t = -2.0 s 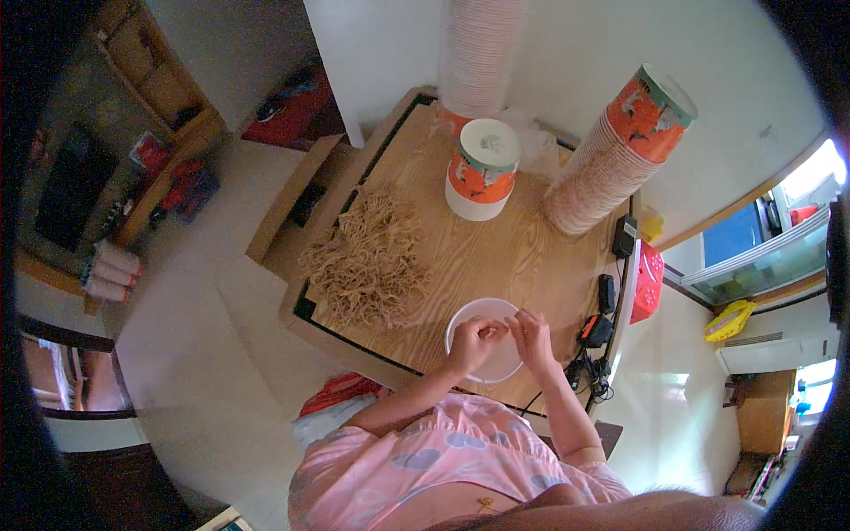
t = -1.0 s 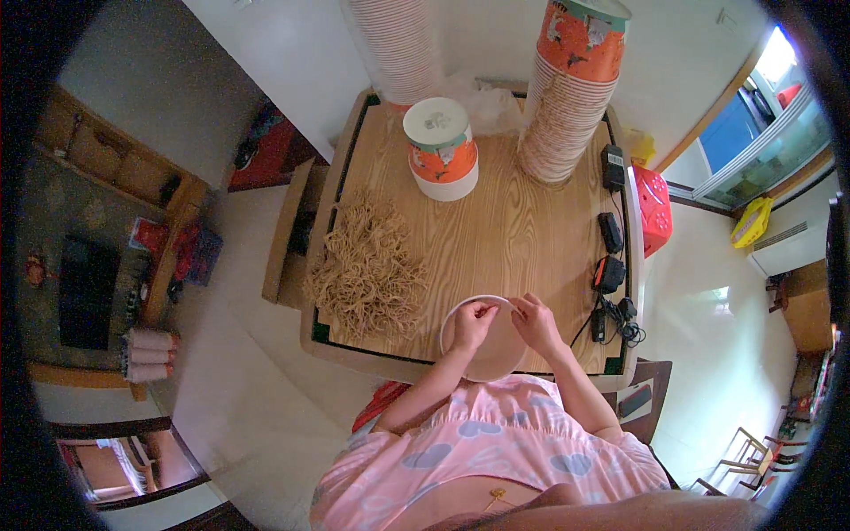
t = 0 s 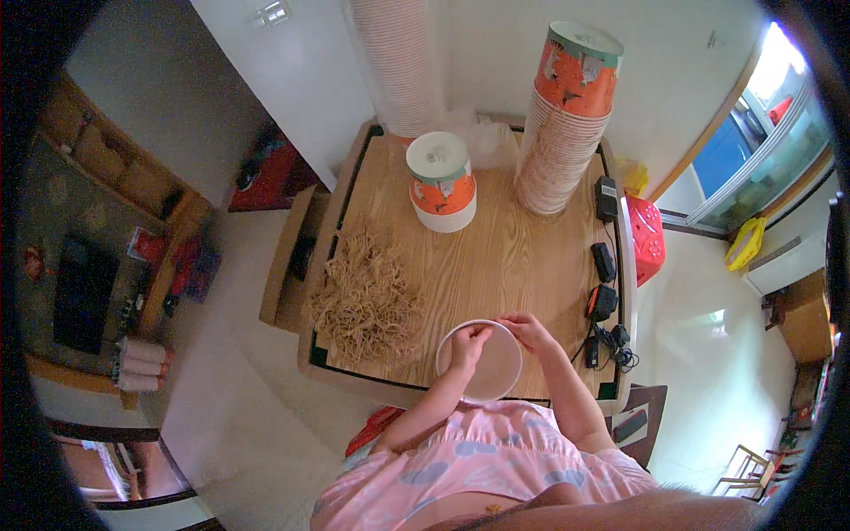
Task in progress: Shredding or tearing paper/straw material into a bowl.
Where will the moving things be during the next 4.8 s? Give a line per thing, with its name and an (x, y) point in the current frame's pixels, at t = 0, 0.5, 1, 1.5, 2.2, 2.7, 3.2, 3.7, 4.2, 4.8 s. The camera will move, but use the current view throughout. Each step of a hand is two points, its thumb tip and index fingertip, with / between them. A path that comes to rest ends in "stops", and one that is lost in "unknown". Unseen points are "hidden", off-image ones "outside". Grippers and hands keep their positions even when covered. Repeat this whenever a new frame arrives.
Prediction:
paper bucket with white interior: (479, 360) (480, 359) (476, 359) (476, 358) (477, 367) (478, 374) (482, 373) stops
short piece of tan twine: hidden (501, 309) (496, 316) (491, 318) (490, 325) (489, 332) (495, 330) (492, 326) (493, 323) (486, 321)
right hand: (501, 319)/(494, 320) (498, 318)/(495, 323) (502, 316)/(495, 323) (492, 313)/(492, 318) (500, 322)/(492, 321) (491, 330)/(486, 336) (495, 323)/(496, 326) (500, 326)/(503, 326) (497, 324)/(500, 323) (492, 324)/(492, 323)

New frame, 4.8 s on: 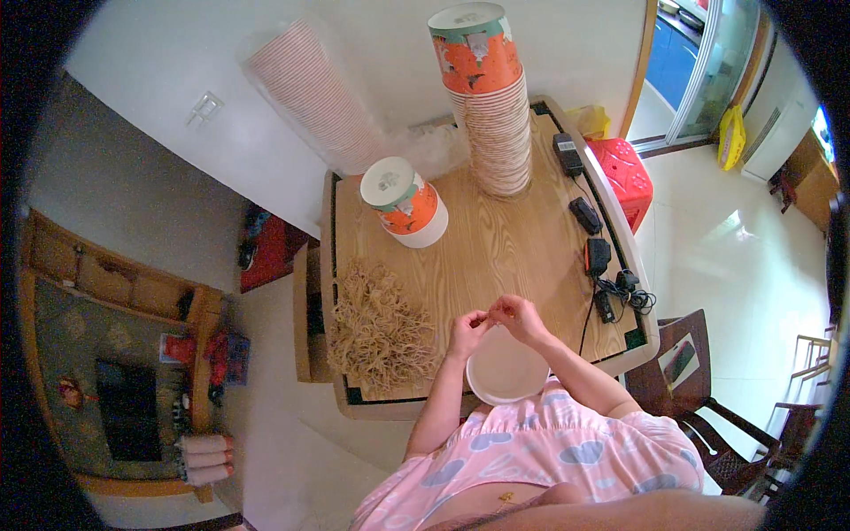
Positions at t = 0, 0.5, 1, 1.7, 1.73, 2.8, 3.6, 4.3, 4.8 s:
paper bucket with white interior: (507, 364) (507, 365) (506, 364) (513, 361) (513, 361) (509, 362) (480, 371) (511, 360) (511, 359)
left hand: (492, 320)/(492, 317) (486, 326)/(483, 324) (492, 323)/(490, 320) (496, 319)/(492, 315) (496, 319)/(493, 315) (483, 329)/(477, 320) (475, 318)/(478, 304) (492, 318)/(484, 317) (493, 319)/(489, 315)

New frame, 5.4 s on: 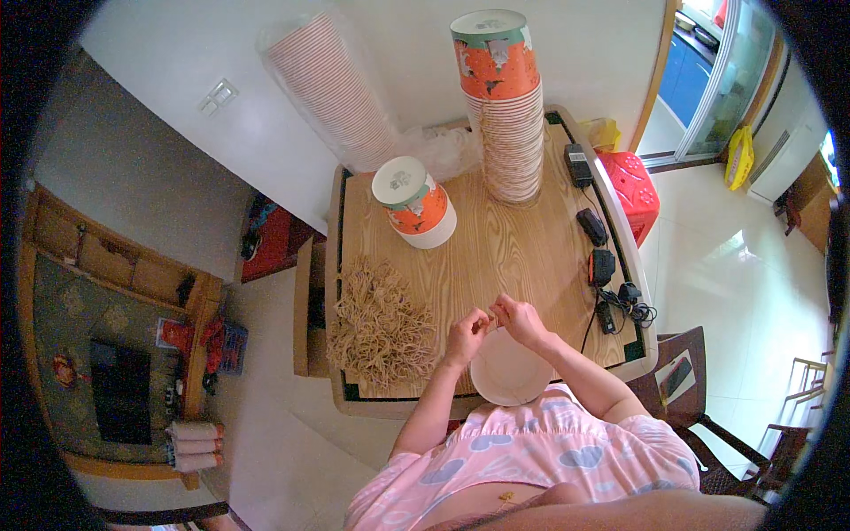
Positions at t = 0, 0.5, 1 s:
right hand: (496, 308)/(500, 309) (495, 310)/(499, 310) (500, 329)/(501, 325)

